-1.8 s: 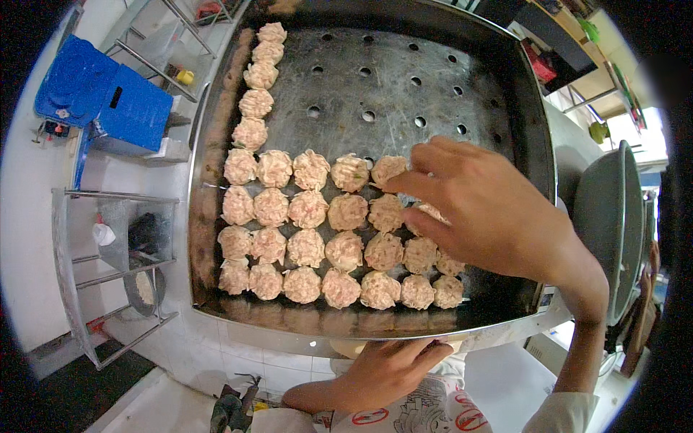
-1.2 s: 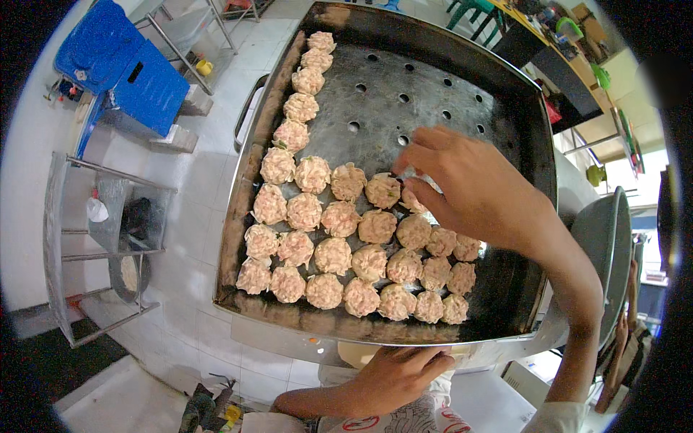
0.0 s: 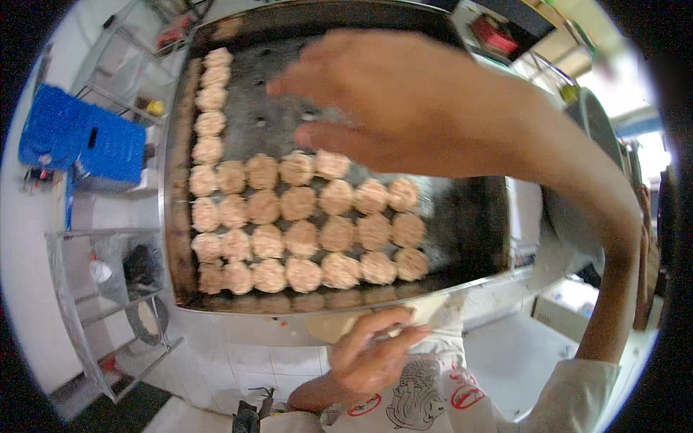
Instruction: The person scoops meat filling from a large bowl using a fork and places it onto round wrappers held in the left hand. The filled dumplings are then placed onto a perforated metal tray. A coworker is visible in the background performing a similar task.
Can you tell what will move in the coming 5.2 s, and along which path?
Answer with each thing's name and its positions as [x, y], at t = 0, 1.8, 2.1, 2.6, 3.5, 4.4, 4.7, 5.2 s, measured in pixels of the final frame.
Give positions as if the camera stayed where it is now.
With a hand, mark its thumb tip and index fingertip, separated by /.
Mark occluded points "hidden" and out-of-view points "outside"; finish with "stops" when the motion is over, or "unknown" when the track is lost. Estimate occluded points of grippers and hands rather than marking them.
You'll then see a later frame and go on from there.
metal fork: hidden hidden [625, 197] [581, 268] [604, 285] [580, 261] [561, 277] [563, 303]
large gray bowl of meat filling: [590, 162] [598, 182] stops
round wrapper / dumpling: hidden [566, 258] [560, 261] [552, 256] [584, 282] [570, 276] [570, 278] [565, 300]
left hand: [406, 340]/[420, 330] [568, 263]/[563, 260] [571, 249]/[566, 236] [549, 236]/[556, 225] [555, 265]/[585, 260] [551, 267]/[576, 244] [547, 285]/[578, 244] [573, 330]/[582, 267]
right hand: [330, 134]/[313, 93] [579, 162]/[583, 166] [633, 205]/[628, 219] [593, 277]/[599, 281] [607, 296]/[607, 306] [575, 277]/[574, 280] [560, 292]/[561, 290] [562, 308]/[573, 290]

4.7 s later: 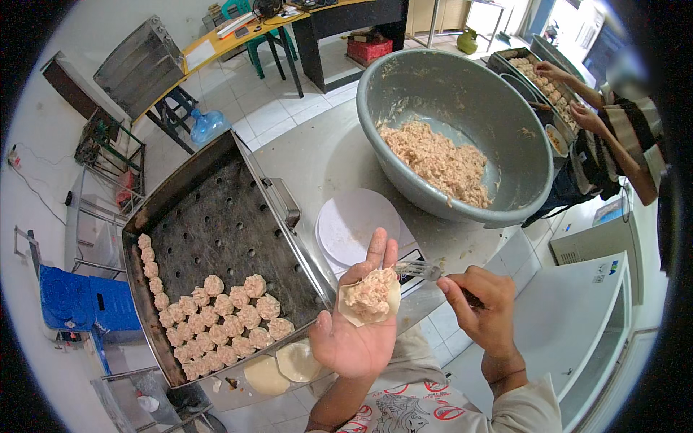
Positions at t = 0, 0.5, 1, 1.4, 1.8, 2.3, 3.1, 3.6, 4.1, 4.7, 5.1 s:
metal fork: [435, 274] [423, 308] [399, 354] [397, 346] [414, 315] [409, 318] [416, 297] [389, 316] [459, 161] [478, 149] [478, 149]
round wrapper / dumpling: [369, 297] [376, 317] [349, 348] [358, 346] [373, 327] [363, 327] [363, 317] [365, 322] [347, 321] [316, 292] [365, 226]
left hand: [316, 320]/[369, 258] [402, 346]/[386, 277] [396, 369]/[377, 317] [405, 357]/[385, 329] [408, 346]/[390, 318] [402, 336]/[381, 324] [393, 321]/[363, 316] [392, 328]/[365, 322] [387, 330]/[361, 314] [287, 304]/[306, 251] [203, 345]/[226, 261]
right hand: [441, 289]/[444, 286] [429, 312]/[423, 292] [430, 352]/[424, 332] [429, 346]/[423, 326] [432, 329]/[428, 313] [432, 326]/[420, 306] [434, 319]/[448, 304] [412, 322]/[428, 314] [466, 155]/[478, 138] [346, 322]/[310, 281] [364, 254]/[342, 230]

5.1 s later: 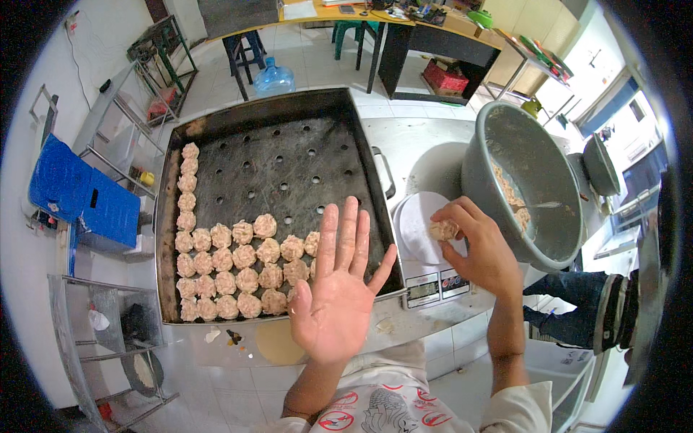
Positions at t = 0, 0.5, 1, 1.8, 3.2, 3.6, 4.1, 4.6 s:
metal fork: [539, 206] [539, 206] [539, 206] [539, 206] [539, 206] [526, 211] [536, 202] [540, 174]
round wrapper / dumpling: [443, 228] [433, 221] [288, 219] [315, 243] stops
round wrapper / dumpling: hidden hidden hidden hidden [235, 354] [462, 328] [530, 302] [511, 269]
left hand: [300, 284]/[333, 204] [210, 319]/[172, 294] [260, 362]/[238, 340] [341, 350]/[337, 344] [209, 358]/[238, 319] [452, 321]/[471, 323] [531, 301]/[524, 296] [520, 265]/[511, 269]
right hand: [442, 251]/[436, 223] [425, 236]/[419, 217] [307, 231]/[284, 213] [348, 220]/[323, 180] [448, 326]/[447, 300] [541, 217]/[541, 219] [536, 212]/[548, 211] [547, 178]/[556, 185]

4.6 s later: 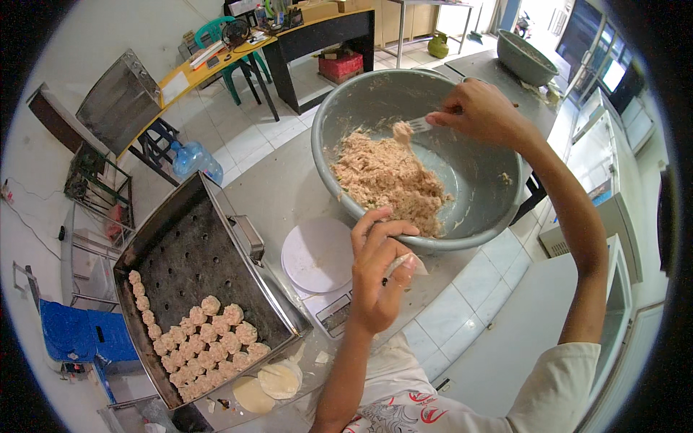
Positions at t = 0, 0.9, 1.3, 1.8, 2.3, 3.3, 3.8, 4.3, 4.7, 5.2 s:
metal fork: [422, 124] [361, 144] [378, 189] [447, 159] [402, 168] [421, 187] [455, 128] [413, 170] [457, 124] [439, 160]
large gray bowl of meat filling: [418, 159] [431, 171] [430, 170] stops
round wrapper / dumpling: [405, 266] [397, 275] [398, 271] [339, 300] [376, 265] [385, 273] [378, 275] [383, 271] [381, 266] [354, 280]
left hand: [410, 260]/[409, 263] [403, 268]/[401, 271] [398, 266]/[400, 267] [335, 293]/[337, 271] [381, 269]/[374, 237] [385, 280]/[382, 248] [376, 280]/[377, 248] [379, 278]/[379, 246] [374, 272]/[378, 239] [342, 283]/[351, 250]
right hand: [432, 124]/[451, 122] [374, 138]/[382, 134] [384, 181]/[398, 171] [455, 159]/[484, 158] [404, 163]/[420, 154] [432, 173]/[455, 178] [468, 131]/[486, 142] [419, 162]/[436, 161] [460, 116]/[486, 141] [443, 146]/[470, 154]

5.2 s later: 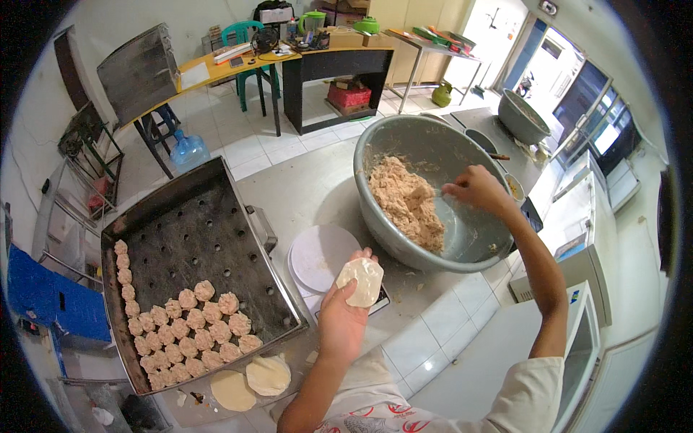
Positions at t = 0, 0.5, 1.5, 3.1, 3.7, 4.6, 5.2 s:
metal fork: [440, 194] [479, 156] [371, 297] [397, 405] [422, 363] [369, 353] [440, 185]
round wrapper / dumpling: [361, 281] [356, 275] [329, 300] [332, 424] [377, 400] [333, 363] [310, 345]
left hand: [352, 281]/[359, 255] [341, 272]/[355, 247] [319, 319]/[322, 278] [383, 428]/[350, 398] [432, 388]/[403, 374] [354, 363]/[338, 356] [342, 341]/[324, 332]
right hand: [445, 182]/[465, 192] [485, 155]/[498, 178] [393, 297]/[391, 283] [417, 407]/[424, 398] [456, 359]/[465, 345] [394, 361]/[411, 350] [442, 184]/[463, 182]

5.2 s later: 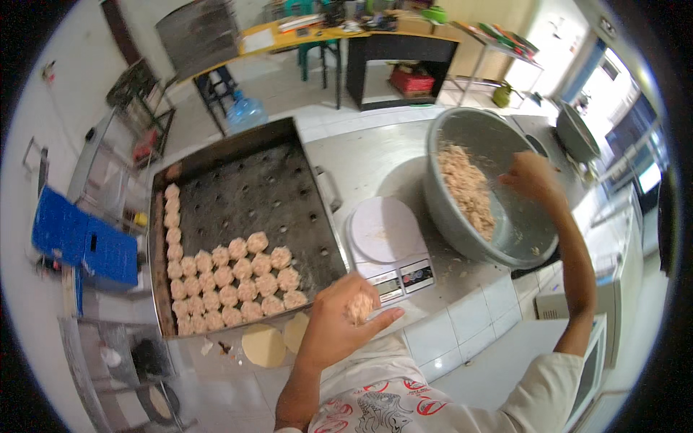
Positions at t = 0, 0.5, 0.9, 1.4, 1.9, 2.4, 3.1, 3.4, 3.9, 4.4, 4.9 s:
metal fork: [498, 181] [400, 275] [382, 299] [436, 279] [472, 222] [491, 186] stops
round wrapper / dumpling: [360, 307] [358, 300] [353, 311] [361, 308] [362, 303] [349, 282] [381, 237] [350, 216] [279, 233] [279, 235] [265, 239]
round dumpling wrapper: hidden hidden hidden hidden hidden hidden [308, 331] [308, 331] [299, 334] [317, 352] [333, 345]
left hand: [390, 309]/[377, 297] [393, 306]/[373, 300] [385, 307]/[364, 302] [393, 319]/[370, 309] [395, 309]/[378, 295] [349, 289]/[345, 239] [309, 357]/[305, 342] [313, 351]/[310, 338] [295, 341]/[287, 334] [319, 354]/[309, 339] [323, 351]/[324, 337]
right hand: [500, 180]/[518, 183] [421, 287]/[459, 285] [409, 306]/[447, 298] [455, 258]/[478, 262] [463, 195]/[472, 180] [367, 303]/[361, 266] [391, 253]/[377, 228] [357, 233]/[340, 213] [296, 238]/[274, 231] [289, 235]/[269, 227] [267, 236]/[263, 233]

